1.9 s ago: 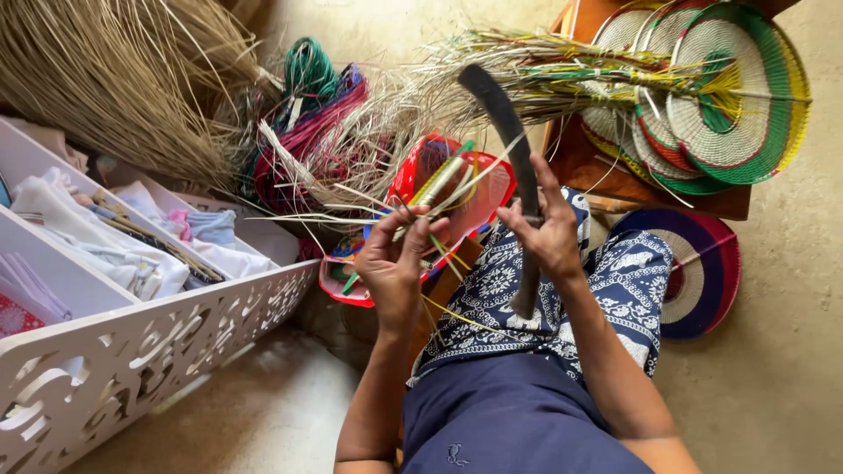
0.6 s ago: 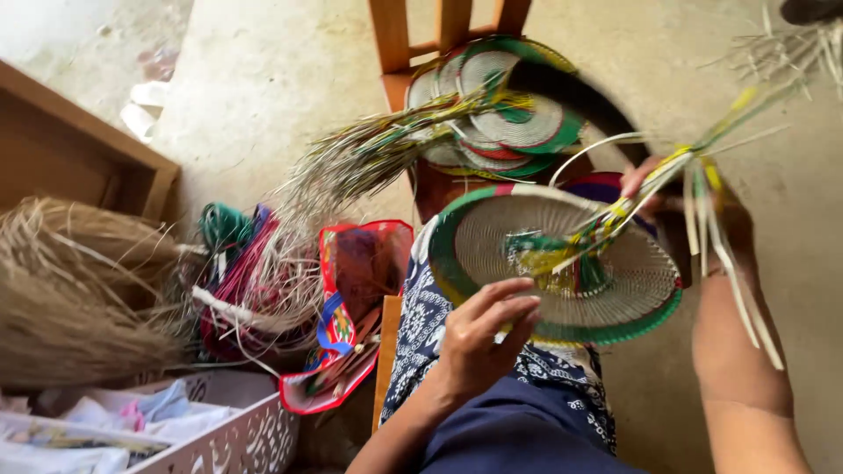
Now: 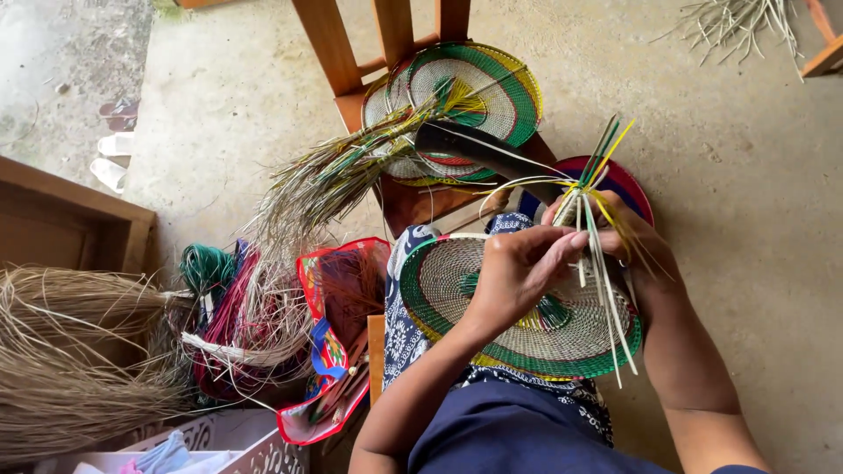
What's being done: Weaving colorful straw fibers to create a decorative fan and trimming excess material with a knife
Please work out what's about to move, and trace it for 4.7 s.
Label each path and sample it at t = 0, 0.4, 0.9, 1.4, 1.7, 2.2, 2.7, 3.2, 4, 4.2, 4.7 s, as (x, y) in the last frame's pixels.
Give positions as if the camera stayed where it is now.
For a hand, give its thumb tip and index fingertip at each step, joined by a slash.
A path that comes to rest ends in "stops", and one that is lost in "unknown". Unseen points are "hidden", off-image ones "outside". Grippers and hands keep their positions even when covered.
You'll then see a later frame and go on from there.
curved dark knife: (524, 172) (528, 176) (535, 175) (539, 176) (540, 177) (553, 180) (697, 188) (766, 202) (738, 275) (736, 267) (725, 244)
right hand: (560, 242)/(550, 228) (553, 243)/(557, 243) (559, 241)/(570, 256) (566, 236)/(549, 229) (560, 233)/(550, 230) (572, 248)/(565, 214) (681, 212)/(695, 163) (776, 235)/(768, 279) (720, 283)/(751, 291) (718, 276)/(743, 279) (713, 271)/(719, 281)

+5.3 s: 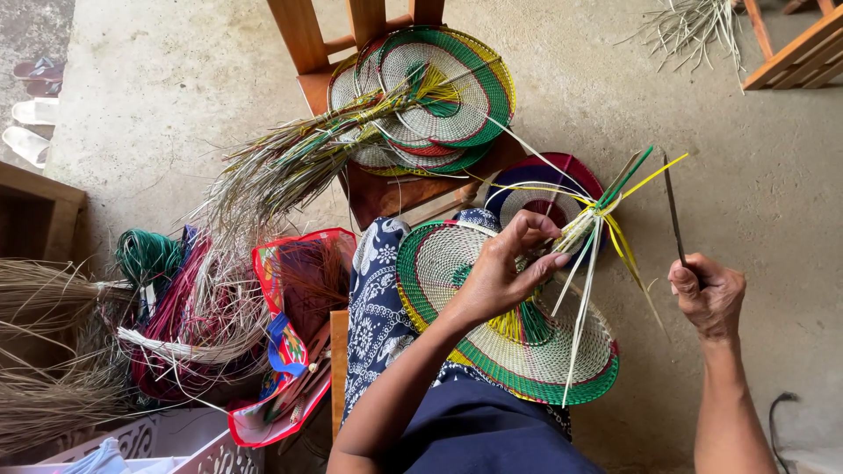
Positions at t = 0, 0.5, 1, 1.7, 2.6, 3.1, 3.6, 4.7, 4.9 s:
curved dark knife: (678, 240) (702, 223) (616, 220) (586, 243) (647, 317) (510, 281) stops
round woven straw fan with green and yellow rim: (508, 308) (487, 253) (490, 253) (493, 247) (480, 244) stops
left hand: (563, 263)/(552, 238) (518, 229)/(516, 191) (529, 261)/(531, 245) (521, 287)/(510, 285) (482, 332)/(481, 331) (477, 342)/(475, 344) (481, 341)/(476, 341) (488, 331)/(481, 337) (489, 331)/(481, 337)
right hand: (669, 269)/(673, 278) (655, 259)/(658, 260) (539, 261)/(541, 233) (502, 270)/(507, 270) (601, 358)/(602, 350) (503, 314)/(497, 313) (494, 321)/(494, 325) (500, 309)/(505, 322) (498, 301)/(510, 324)

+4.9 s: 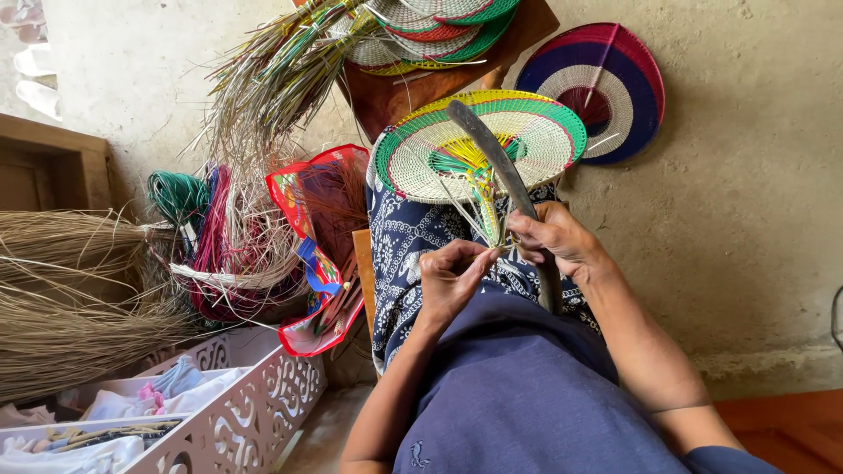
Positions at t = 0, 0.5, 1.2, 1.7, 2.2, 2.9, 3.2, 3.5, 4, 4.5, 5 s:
curved dark knife: (519, 198) (581, 174) (438, 280) (574, 220) (539, 178) (583, 166) (585, 165) (583, 167) (582, 155) (590, 146) (578, 153)
left hand: (497, 251)/(489, 258) (499, 244)/(493, 254) (510, 210)/(499, 205) (492, 189)/(506, 210) (505, 174)/(516, 194) (518, 172)/(522, 169) (523, 176)/(523, 176) (522, 185)/(523, 187) (522, 192)/(526, 185) (537, 207)/(545, 198) (522, 185)/(515, 197)
right hand: (508, 217)/(523, 240) (541, 209)/(543, 202) (460, 258)/(450, 258) (533, 207)/(538, 200) (518, 193)/(524, 184) (536, 185)/(547, 179) (539, 185)/(547, 179) (534, 184)/(542, 180) (535, 187)/(539, 179) (551, 176)/(548, 175) (542, 184)/(542, 186)

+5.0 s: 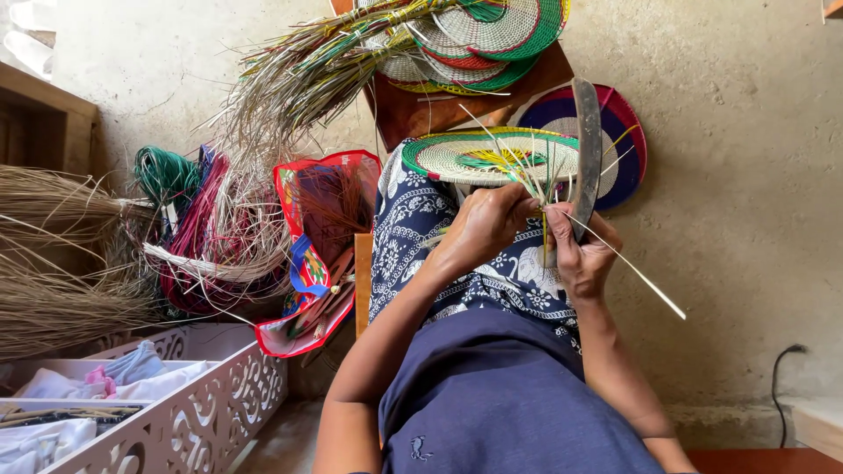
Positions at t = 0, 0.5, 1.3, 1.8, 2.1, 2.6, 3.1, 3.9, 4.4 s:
curved dark knife: (586, 184) (593, 181) (596, 183) (607, 181) (603, 182) (629, 182) (660, 185) (584, 182) (626, 207)
left hand: (534, 204)/(524, 215) (531, 216)/(529, 215) (538, 219)/(535, 213) (538, 219)/(534, 215) (538, 212)/(531, 224) (536, 219)/(530, 227) (537, 217)/(533, 226) (535, 225)/(530, 230) (534, 224)/(528, 231)
right hand: (549, 208)/(549, 210) (557, 207)/(554, 208) (563, 213)/(562, 212) (559, 211)/(558, 211) (559, 213)/(558, 214) (588, 203)/(587, 206) (593, 216)/(598, 203) (550, 213)/(554, 207) (591, 222)/(594, 228)

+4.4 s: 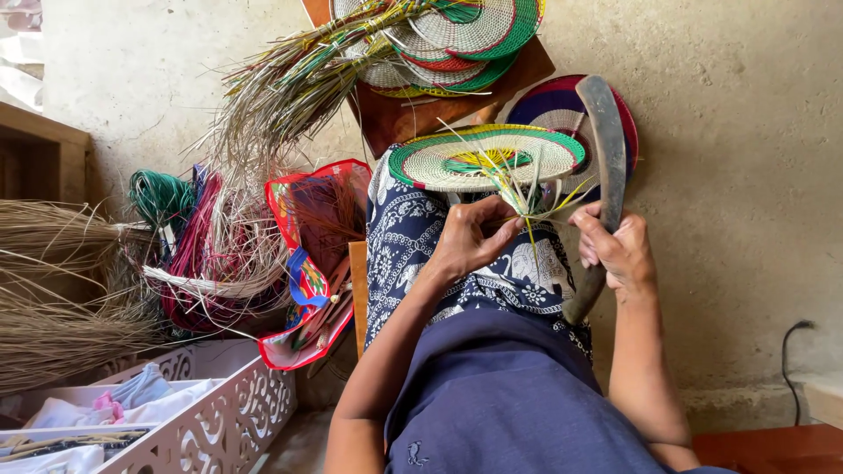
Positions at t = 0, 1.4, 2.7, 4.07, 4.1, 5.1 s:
curved dark knife: (611, 198) (575, 183) (576, 199) (569, 192) (578, 184) (609, 180)
left hand: (519, 222)/(514, 230) (521, 223)/(514, 232) (519, 212)/(517, 215) (517, 209)/(517, 205) (516, 209)/(516, 205) (536, 223)/(534, 226)
right hand: (578, 214)/(582, 220) (543, 214)/(542, 214) (546, 228)/(540, 215) (540, 215)/(541, 210) (544, 212)/(543, 210) (554, 213)/(563, 213)

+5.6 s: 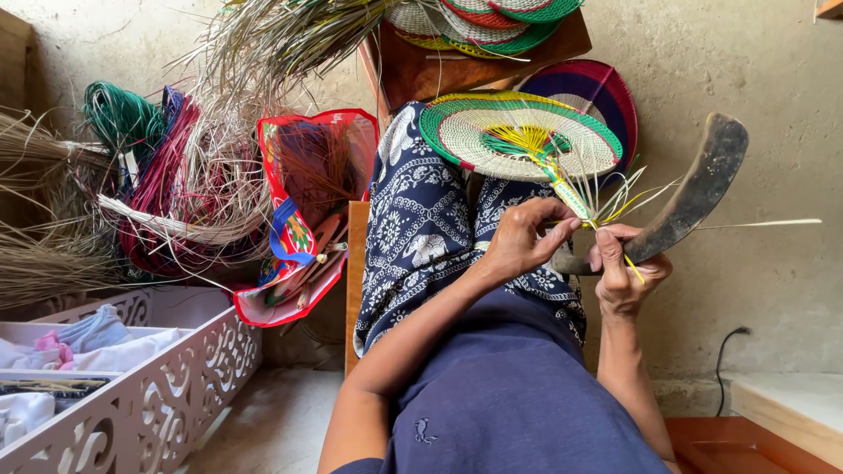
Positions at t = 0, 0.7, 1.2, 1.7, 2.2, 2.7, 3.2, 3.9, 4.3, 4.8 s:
curved dark knife: (678, 215) (677, 214) (677, 195) (572, 172) (547, 181) (564, 172) (558, 174) (614, 181) (541, 179) (572, 182)
round woven straw fan with green and yellow rim: (523, 142) (528, 144) (533, 144) (538, 141) (543, 143) (550, 146) (553, 144) stops
left hand: (575, 223)/(571, 225) (574, 226)/(572, 229) (559, 215)/(557, 221) (492, 189)/(494, 196) (490, 189)/(489, 195) (515, 197)/(508, 199) (522, 207)/(515, 182) (542, 212)/(536, 171) (544, 215)/(541, 179) (548, 212)/(542, 175)
right hand: (605, 230)/(603, 233) (611, 231)/(608, 230) (614, 221)/(610, 209) (540, 210)/(549, 179) (523, 217)/(524, 216) (536, 203)/(539, 204) (538, 206)/(540, 202) (568, 204)/(571, 198) (554, 210)/(550, 203) (535, 230)/(540, 215)

